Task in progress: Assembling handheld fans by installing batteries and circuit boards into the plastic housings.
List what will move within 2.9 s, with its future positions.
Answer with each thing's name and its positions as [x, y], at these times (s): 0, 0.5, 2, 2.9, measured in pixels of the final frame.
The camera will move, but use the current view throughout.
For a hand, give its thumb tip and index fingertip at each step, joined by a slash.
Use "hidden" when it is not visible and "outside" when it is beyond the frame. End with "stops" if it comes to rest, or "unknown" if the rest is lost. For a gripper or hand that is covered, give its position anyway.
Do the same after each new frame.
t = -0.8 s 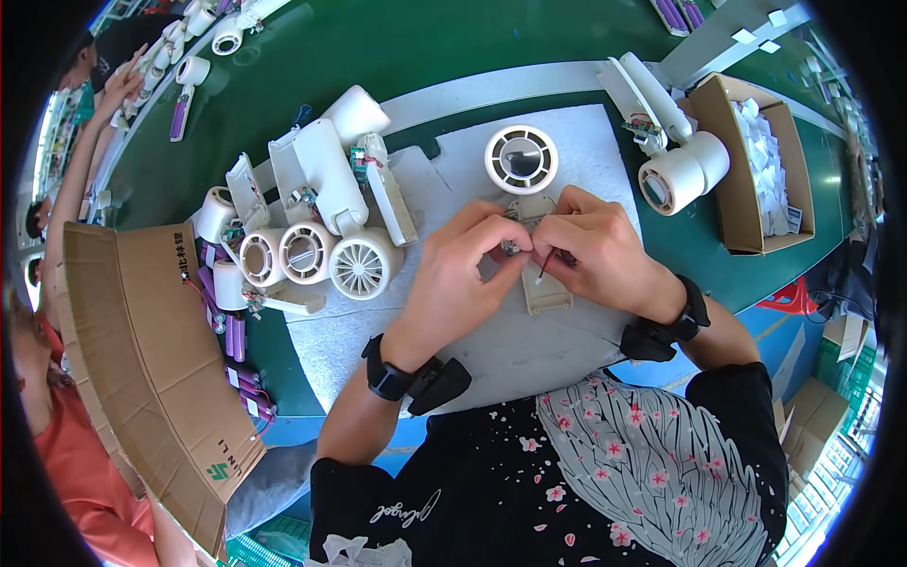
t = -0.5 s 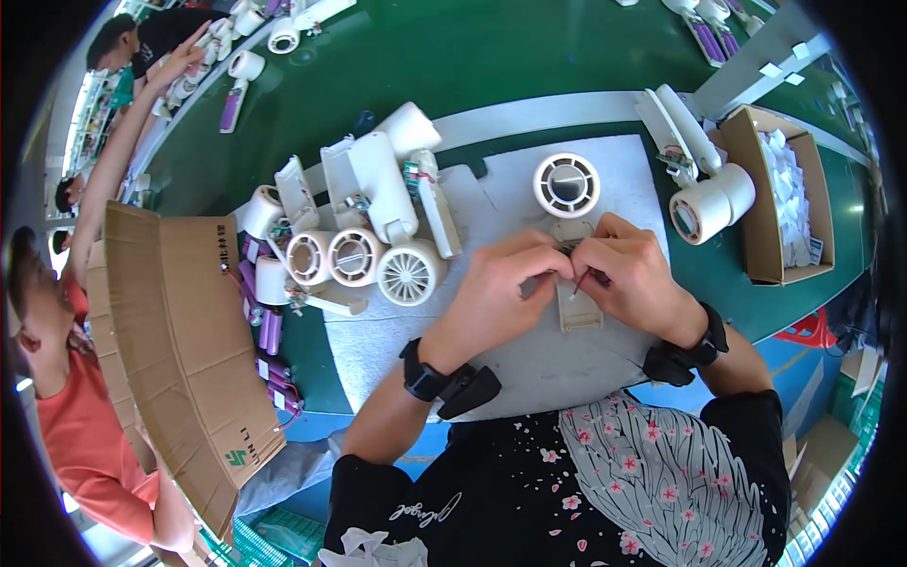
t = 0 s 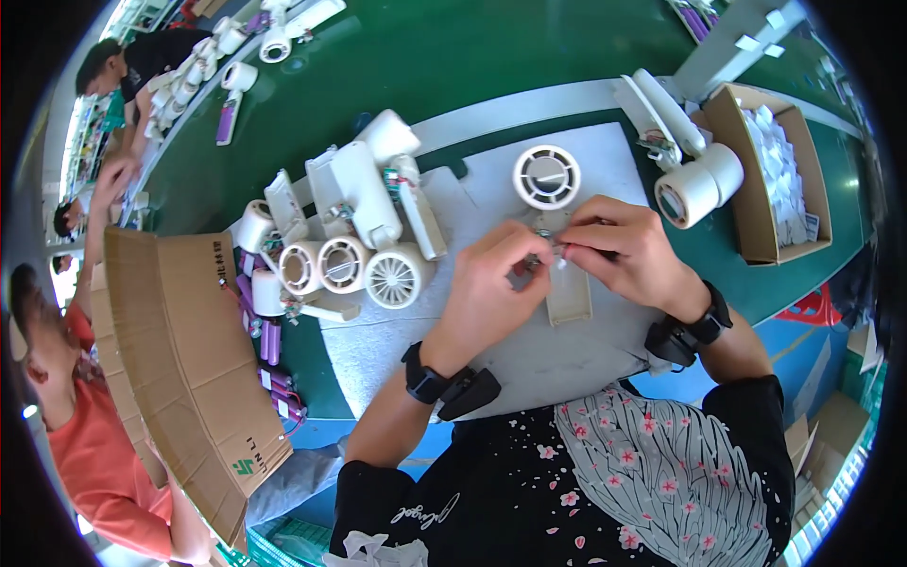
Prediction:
small circuit board: [533, 258] hidden [538, 240] [560, 240]
left hand: [546, 271]/[545, 259] [546, 260]/[541, 248] [536, 265]/[537, 222] [533, 257]/[542, 228]
right hand: [576, 258]/[565, 242] [568, 263]/[562, 248] [567, 266]/[562, 252] [558, 257]/[549, 217]

